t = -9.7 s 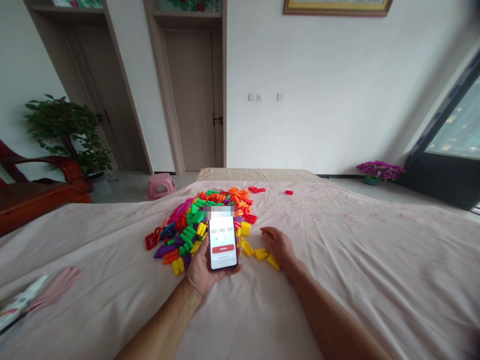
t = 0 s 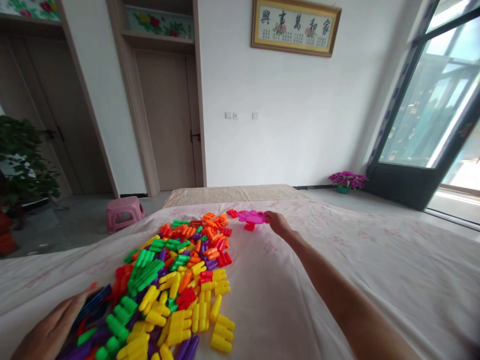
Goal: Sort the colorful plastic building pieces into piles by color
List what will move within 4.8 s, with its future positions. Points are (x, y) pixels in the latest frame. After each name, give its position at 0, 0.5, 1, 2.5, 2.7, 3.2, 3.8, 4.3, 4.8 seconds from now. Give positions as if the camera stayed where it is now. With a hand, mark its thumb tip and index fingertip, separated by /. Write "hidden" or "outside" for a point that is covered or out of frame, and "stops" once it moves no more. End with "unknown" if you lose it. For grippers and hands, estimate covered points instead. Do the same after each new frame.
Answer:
pink paw-shaped plastic scoop: (252, 217) (236, 209) (222, 217) (204, 224) (198, 232) (174, 232) (243, 246) (211, 262) (198, 215)
pile of colorful plastic building pieces: (173, 282) (173, 282) (173, 282) (174, 286) (173, 289) (179, 303) (177, 295) (177, 298) (173, 301)
right hand: (268, 217)/(264, 217) (248, 212)/(245, 213) (239, 225)/(237, 231) (221, 238)/(219, 241) (218, 249)/(213, 250) (194, 246)/(190, 250) (257, 261)/(253, 258) (223, 283)/(217, 280) (214, 221)/(210, 221)

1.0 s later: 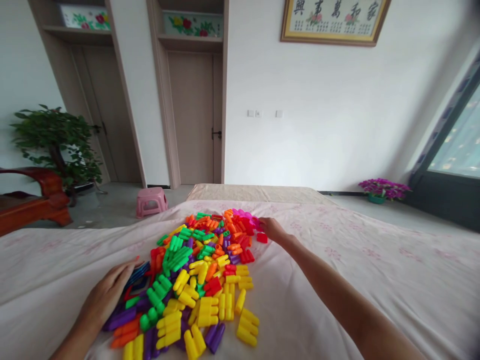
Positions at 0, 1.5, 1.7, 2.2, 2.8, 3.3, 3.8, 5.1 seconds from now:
pink paw-shaped plastic scoop: (245, 216) (227, 220) (222, 227) (203, 225) (267, 247) (237, 258) (223, 211) (181, 244)
pile of colorful plastic building pieces: (195, 272) (198, 275) (197, 278) (203, 292) (202, 284) (203, 287) (198, 289) (195, 300)
left hand: (129, 266)/(141, 264) (135, 263)/(146, 261) (139, 259)/(147, 257) (162, 244)/(169, 241) (160, 357)/(148, 294) (157, 309)/(159, 287) (119, 282)/(135, 271) (116, 277)/(123, 261)
right hand: (261, 226)/(259, 231) (244, 237)/(241, 238) (241, 247)/(236, 247) (222, 240)/(218, 244) (281, 264)/(277, 261) (249, 280)/(242, 276) (238, 219)/(234, 218) (207, 244)/(204, 250)

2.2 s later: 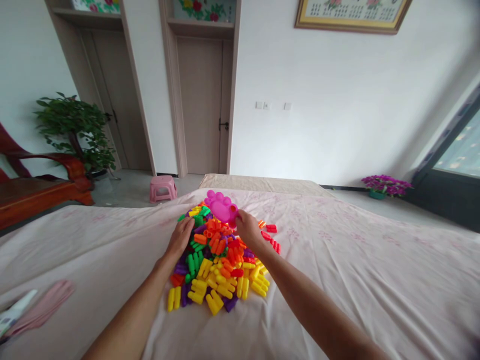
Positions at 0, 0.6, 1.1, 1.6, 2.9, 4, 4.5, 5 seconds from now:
pink paw-shaped plastic scoop: (222, 207) (271, 227) (248, 233) (235, 197) (203, 221) (262, 251) (228, 227) (240, 209)
pile of colorful plastic building pieces: (221, 257) (219, 252) (220, 253) (215, 256) (214, 262) (213, 271) (205, 274) (196, 276)
left hand: (190, 220)/(193, 219) (198, 289)/(187, 251) (194, 261)/(192, 249) (164, 244)/(170, 238) (161, 240)/(161, 231) (204, 214)/(202, 213) (189, 252)/(192, 242) outside/(194, 326)
right hand: (237, 219)/(234, 222) (282, 240)/(279, 238) (257, 248)/(252, 246) (248, 204)/(244, 204) (224, 222)/(222, 227) (273, 272)/(267, 265) (233, 263)/(227, 253) (245, 223)/(244, 212)

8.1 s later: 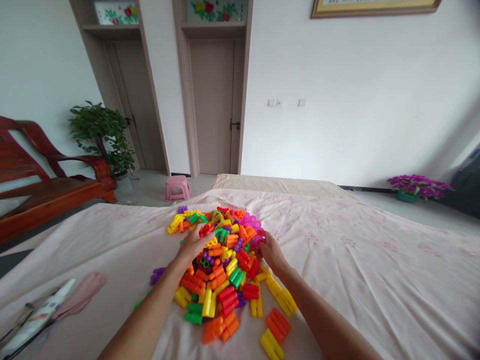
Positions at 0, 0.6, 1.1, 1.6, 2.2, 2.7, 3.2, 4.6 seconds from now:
pink paw-shaped plastic scoop: (252, 229) (267, 216) (249, 216) (259, 221) (258, 241) (272, 230) stops
left hand: (212, 232)/(208, 225) (191, 205)/(182, 208) (205, 214)/(202, 216) (202, 226)/(205, 219) (188, 273)/(190, 252) (197, 209)/(195, 209) (201, 208)/(201, 207) (233, 204)/(231, 201)
right hand: (259, 246)/(256, 241) (275, 228)/(273, 220) (262, 229)/(257, 220) (273, 236)/(268, 227) (272, 260)/(268, 255) (281, 246)/(281, 244) stops

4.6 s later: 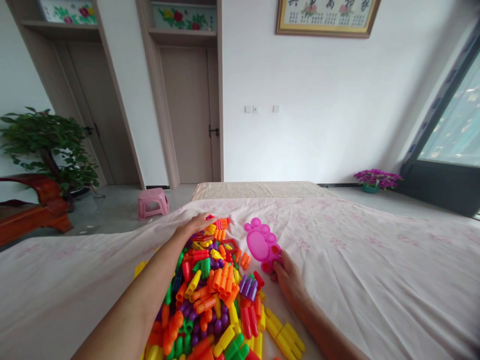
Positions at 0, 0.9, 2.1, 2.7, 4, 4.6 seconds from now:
pink paw-shaped plastic scoop: (261, 243) (272, 237) (250, 256) (239, 250) (244, 259) (244, 259)
pile of colorful plastic building pieces: (208, 290) (213, 294) (205, 315) (207, 321) (209, 331) (209, 331)
left hand: (215, 217)/(213, 214) (233, 224)/(231, 218) outside/(185, 306) (224, 299)/(232, 273) (233, 283)/(235, 279) (216, 269)/(217, 265)
right hand: (273, 262)/(270, 258) (279, 257)/(277, 253) (264, 283)/(258, 274) (262, 271)/(255, 258) (245, 290)/(235, 278) (248, 278)/(242, 275)

